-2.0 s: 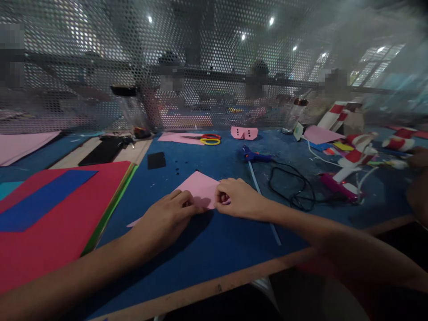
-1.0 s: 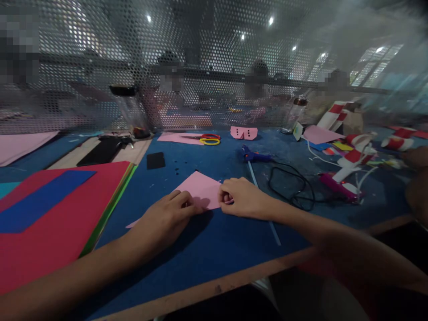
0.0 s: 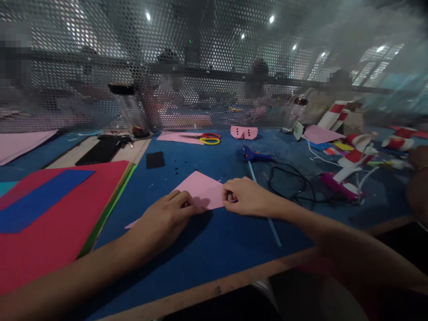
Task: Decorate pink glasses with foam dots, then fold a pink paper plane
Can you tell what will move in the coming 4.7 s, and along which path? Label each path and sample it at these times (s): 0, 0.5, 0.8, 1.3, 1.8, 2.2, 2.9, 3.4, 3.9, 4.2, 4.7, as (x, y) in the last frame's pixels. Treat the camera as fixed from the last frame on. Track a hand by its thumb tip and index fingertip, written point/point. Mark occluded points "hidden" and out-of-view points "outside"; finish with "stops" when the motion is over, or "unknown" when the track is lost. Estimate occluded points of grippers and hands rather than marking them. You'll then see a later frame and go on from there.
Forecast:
right hand: (229, 201)/(229, 204) (230, 201)/(230, 204) (229, 199)/(231, 203) (230, 200)/(230, 203) (230, 201)/(231, 203) (230, 201)/(233, 203) (230, 201)/(233, 201) (232, 201)/(236, 201) (237, 200)/(241, 201) (238, 200)/(243, 200) (242, 199)/(247, 198)

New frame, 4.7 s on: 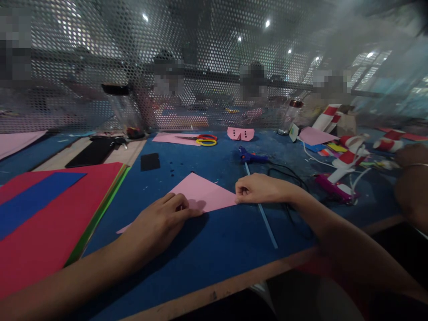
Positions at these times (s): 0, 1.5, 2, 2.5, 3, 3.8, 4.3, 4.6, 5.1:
pink paper triangle: (196, 193) (195, 193) (196, 193) (191, 192) (191, 192) (191, 192) (191, 193) (190, 193) (187, 193)
left hand: (188, 213)/(205, 213) (189, 214)/(206, 211) (188, 215)/(204, 212) (178, 213)/(194, 210) (176, 212)/(192, 212) (177, 213)/(192, 213) (180, 213)/(191, 210) (180, 210)/(188, 204) (179, 212)/(180, 217)
right hand: (238, 201)/(244, 200) (242, 202)/(244, 201) (245, 202)/(245, 202) (238, 202)/(237, 203) (237, 201)/(238, 202) (242, 201)/(241, 200) (251, 199)/(241, 200) (236, 190)/(230, 188) (197, 212)/(196, 208)

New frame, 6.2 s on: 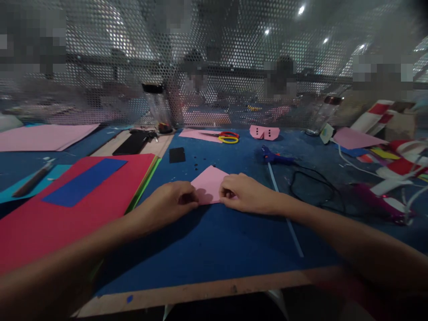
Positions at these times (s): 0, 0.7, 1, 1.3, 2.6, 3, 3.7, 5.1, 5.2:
left hand: (199, 203)/(196, 204) (189, 204)/(187, 207) (182, 206)/(180, 208) (180, 205)/(178, 208) unknown

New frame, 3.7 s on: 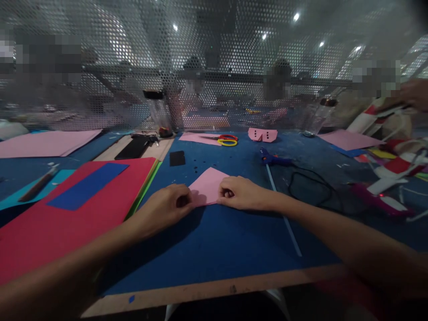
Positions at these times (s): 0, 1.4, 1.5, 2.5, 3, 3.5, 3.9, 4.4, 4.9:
left hand: (194, 202)/(186, 207) (198, 206)/(210, 205) (198, 207)/(210, 205) (197, 208)/(206, 206) (196, 207)/(206, 206) (202, 201)/(200, 204) (202, 201)/(199, 203) (197, 202)/(195, 205) (196, 202)/(194, 206)

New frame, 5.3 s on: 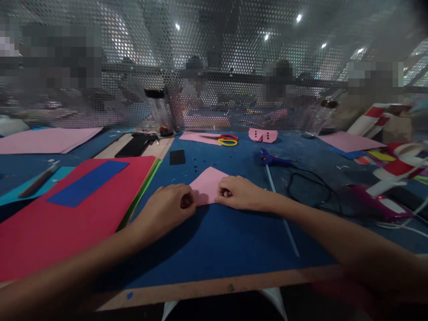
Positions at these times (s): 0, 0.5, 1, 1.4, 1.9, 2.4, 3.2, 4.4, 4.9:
left hand: (191, 203)/(191, 205) (189, 204)/(188, 206) (185, 204)/(182, 207) (182, 204)/(183, 206) (180, 204)/(180, 208) (179, 205)/(179, 207) (178, 205)/(176, 208) (176, 207)/(174, 209) (174, 207)/(171, 209)

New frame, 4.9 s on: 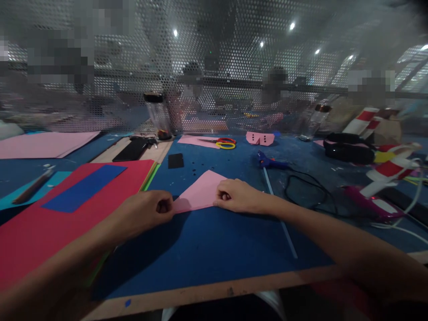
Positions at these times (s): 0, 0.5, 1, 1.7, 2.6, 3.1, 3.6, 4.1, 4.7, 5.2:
left hand: (173, 211)/(170, 213) (172, 210)/(166, 214) (165, 213)/(156, 218) (167, 209)/(164, 210) (194, 202)/(189, 208) (197, 203)/(188, 209) (201, 202)/(189, 209) (201, 202)/(187, 208) (198, 204)/(190, 207) (198, 203)/(190, 206)
right hand: (217, 202)/(223, 202) (218, 202)/(223, 202) (218, 202)/(223, 202) (218, 201)/(223, 202) (206, 205)/(210, 203) (213, 202)/(213, 203) (227, 200)/(225, 203) (235, 199)/(233, 200) (247, 198)/(244, 198) (255, 196)/(245, 197)

